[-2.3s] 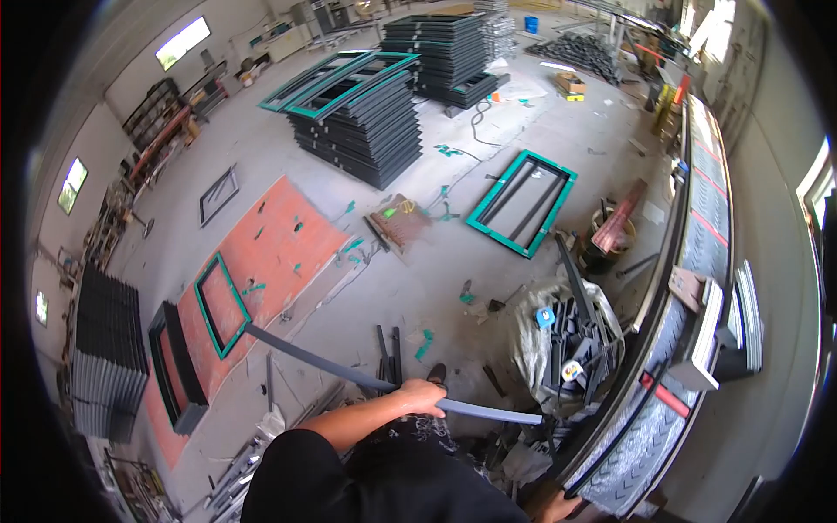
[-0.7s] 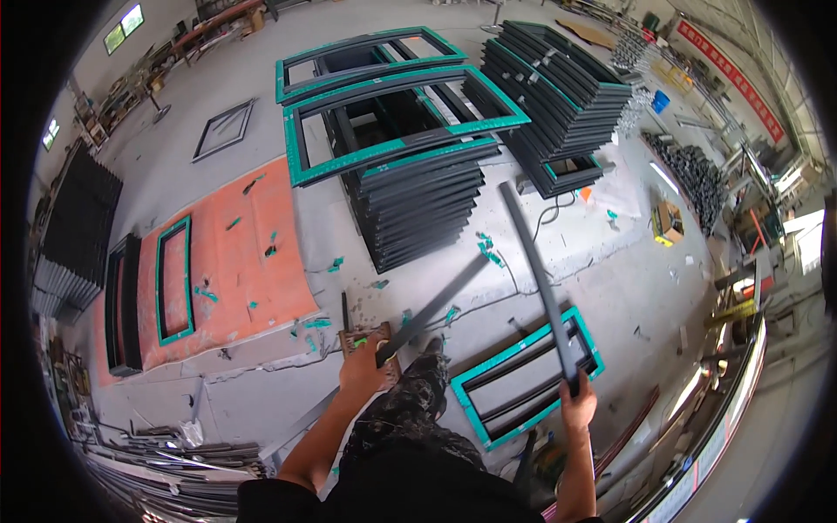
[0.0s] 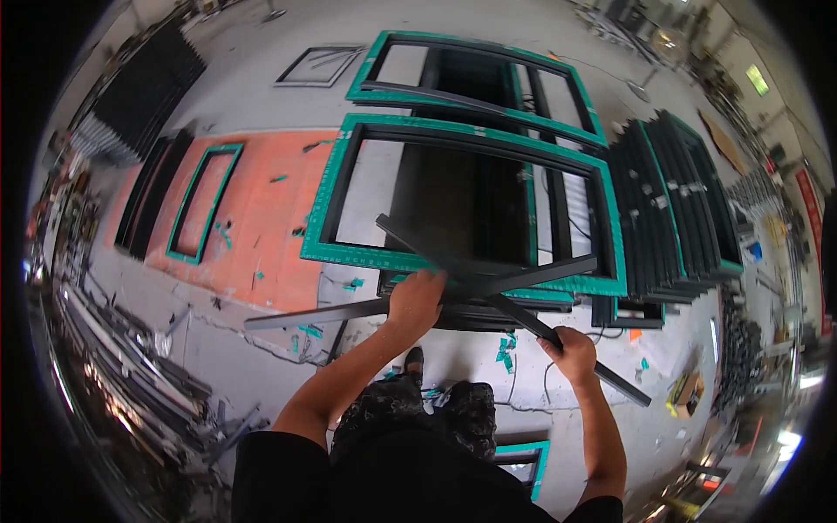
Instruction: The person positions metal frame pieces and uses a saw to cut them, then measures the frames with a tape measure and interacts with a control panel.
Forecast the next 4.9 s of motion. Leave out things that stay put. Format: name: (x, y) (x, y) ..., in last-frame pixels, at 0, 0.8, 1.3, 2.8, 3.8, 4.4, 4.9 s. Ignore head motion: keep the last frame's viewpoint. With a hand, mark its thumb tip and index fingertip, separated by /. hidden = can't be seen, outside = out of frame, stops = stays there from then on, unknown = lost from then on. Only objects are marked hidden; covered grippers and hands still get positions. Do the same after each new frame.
long dark gray metal strip: (432, 293) (395, 279) (400, 256) (521, 121) (476, 171) (492, 172) (494, 174)
long dark gray metal strip: (517, 314) (488, 264) (508, 267) (480, 274) stops
left hand: (435, 307)/(442, 275) (420, 269)/(411, 251) (405, 266)/(396, 254) (487, 134)/(481, 117) (446, 159)/(452, 160) (428, 152)/(433, 156) (423, 152)/(427, 155)
right hand: (542, 341)/(560, 345) (497, 270)/(506, 266) (483, 270)/(495, 269) (593, 140)/(589, 140) (575, 188)/(569, 190) (556, 174)/(550, 177) (553, 171)/(552, 178)

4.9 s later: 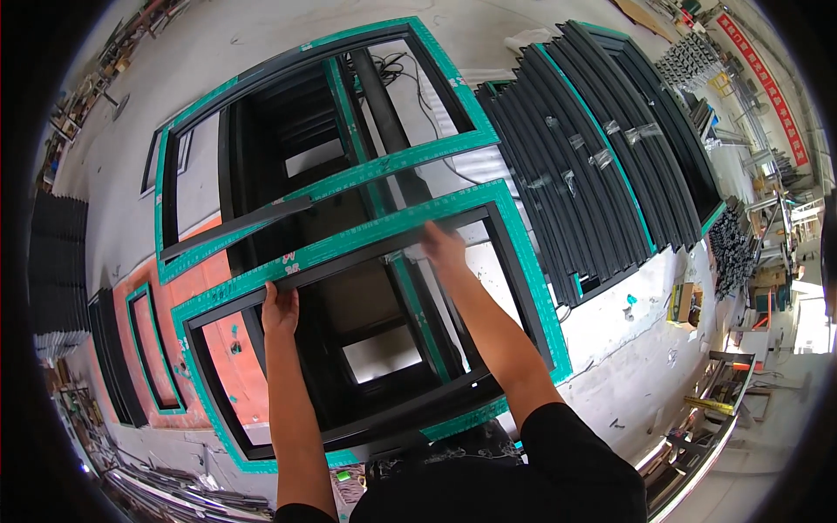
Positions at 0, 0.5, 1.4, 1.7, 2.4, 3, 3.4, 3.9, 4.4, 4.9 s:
long dark gray metal strip: (357, 259) (351, 259) (316, 255) stops
long dark gray metal strip: (392, 413) (392, 413) (373, 410) (373, 405) (373, 405) (387, 402) (395, 405) (395, 402) (402, 399) (409, 404)
right hand: (429, 222)/(433, 225) (425, 218)/(430, 223) (408, 389)/(422, 380) (414, 391)/(429, 379) (450, 380)/(454, 360) (450, 384)/(466, 368) (442, 394)/(457, 376) (447, 393)/(457, 373) (455, 392)/(468, 372) (461, 400)/(476, 378)

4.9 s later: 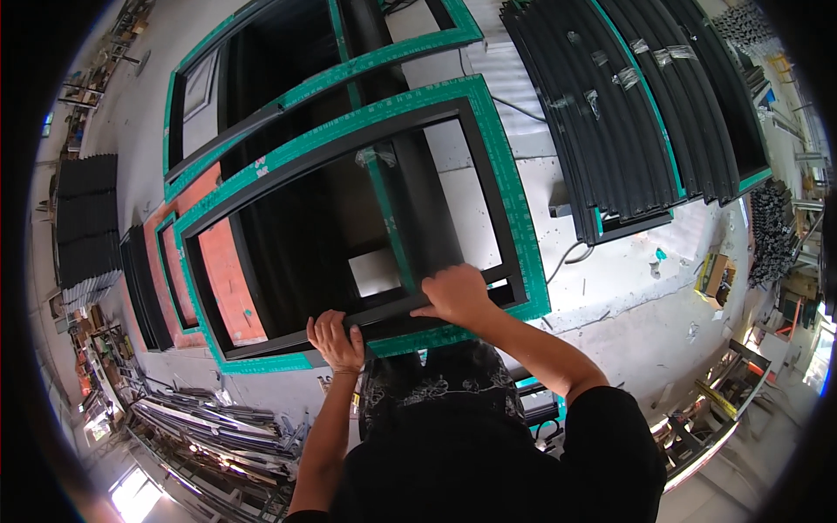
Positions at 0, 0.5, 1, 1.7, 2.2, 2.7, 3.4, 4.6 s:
long dark gray metal strip: (370, 315) (380, 326) (380, 329) (375, 333) (372, 340) (351, 333) (296, 192) (368, 509)
left hand: (354, 325)/(342, 314) (347, 329)/(343, 324) (334, 332)/(333, 327) (330, 335)/(328, 331) (341, 338)/(337, 333) (352, 317)/(349, 318) (305, 403)/(297, 399) (365, 508)/(372, 508)
right hand: (421, 318)/(442, 297) (416, 332)/(440, 312) (411, 336)/(432, 315) (410, 337)/(426, 314) (416, 339)/(438, 320) (430, 316)/(455, 297) (457, 168)/(499, 142) (332, 492)/(318, 486)

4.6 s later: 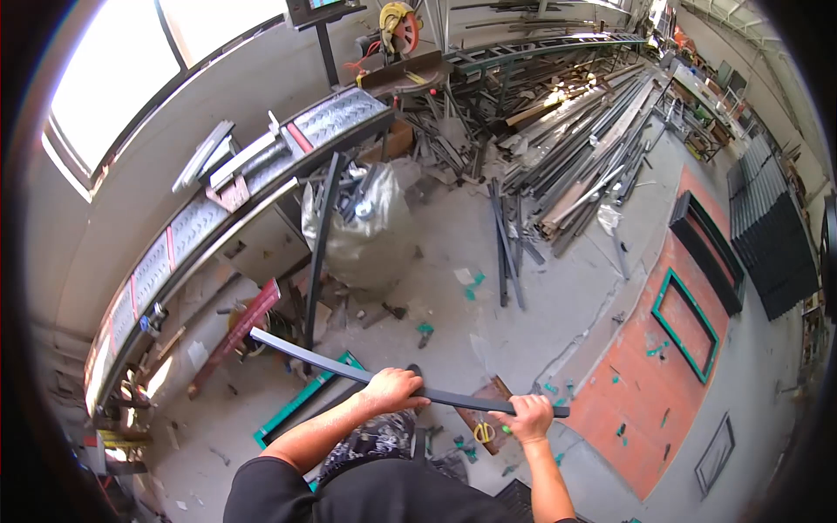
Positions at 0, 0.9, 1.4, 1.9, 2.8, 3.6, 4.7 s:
long dark gray metal strip: (418, 392) (417, 132) (369, 101) (351, 113) (354, 106) stops
yellow chop saw: (398, 26) (398, 26) (398, 26) (398, 24) (419, 60) (429, 59) (431, 61)
left hand: (427, 404)/(413, 390) (450, 134)/(444, 126) (370, 105)/(366, 99) (351, 118)/(345, 115) (365, 104)/(358, 104) stops
right hand: (491, 413)/(516, 407) (513, 139)/(519, 129) (470, 41)/(470, 38) outside (456, 61)/(460, 62) stops

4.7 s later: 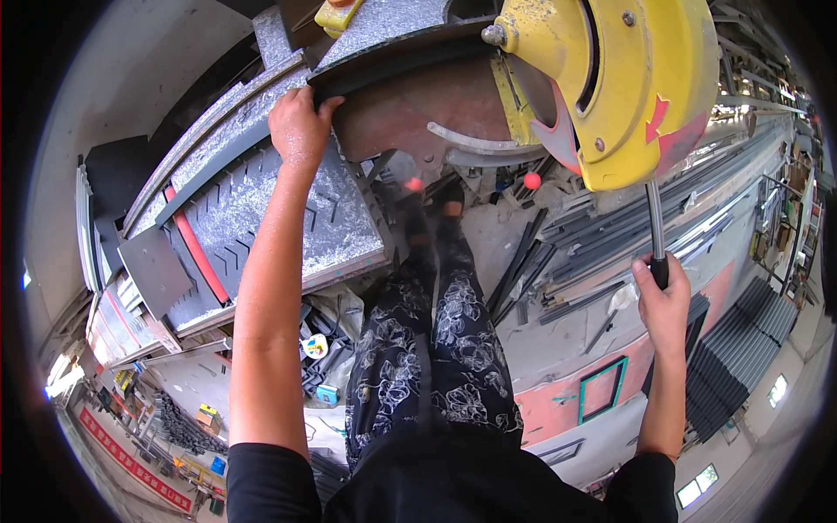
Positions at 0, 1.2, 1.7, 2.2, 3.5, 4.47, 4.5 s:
long dark gray metal strip: (320, 99) (304, 98) (475, 294) (410, 403) (346, 487) (379, 519) (380, 519)
yellow chop saw: (615, 78) (605, 31) outside outside stops
left hand: (337, 98)/(310, 96) (342, 95)/(315, 96) (590, 329)/(572, 311) (486, 378)/(464, 367) (369, 491)/(371, 492) (393, 518)/(398, 517) (396, 519)/(401, 518)
right hand: (637, 262)/(642, 268) (671, 270)/(679, 263) unknown

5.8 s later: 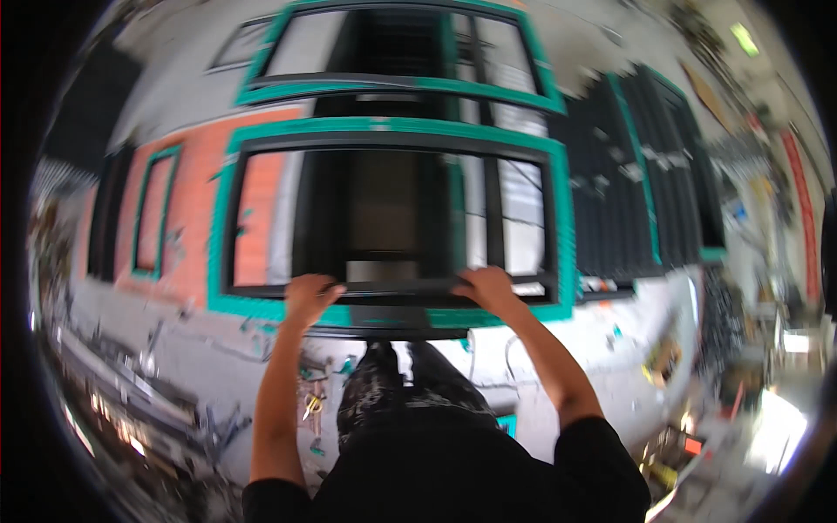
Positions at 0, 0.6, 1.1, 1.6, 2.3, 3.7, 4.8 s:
long dark gray metal strip: (392, 286) (405, 298) (397, 300) (398, 302) (378, 300) hidden hidden
window frame with green tape: (390, 220) (390, 220) (390, 220) (390, 220) (381, 223) (384, 213) (341, 182)
left hand: (343, 290)/(332, 289) (345, 289)/(333, 294) (339, 286)/(333, 296) (338, 291)/(339, 290) (341, 292)/(339, 291) (337, 300)/(321, 281) (316, 391)/(319, 396)
right hand: (454, 293)/(463, 277) (455, 305)/(461, 294) (471, 303)/(469, 300) (476, 311)/(476, 306) (434, 330)/(429, 291) (431, 312)/(437, 281) (349, 265)/(343, 230)

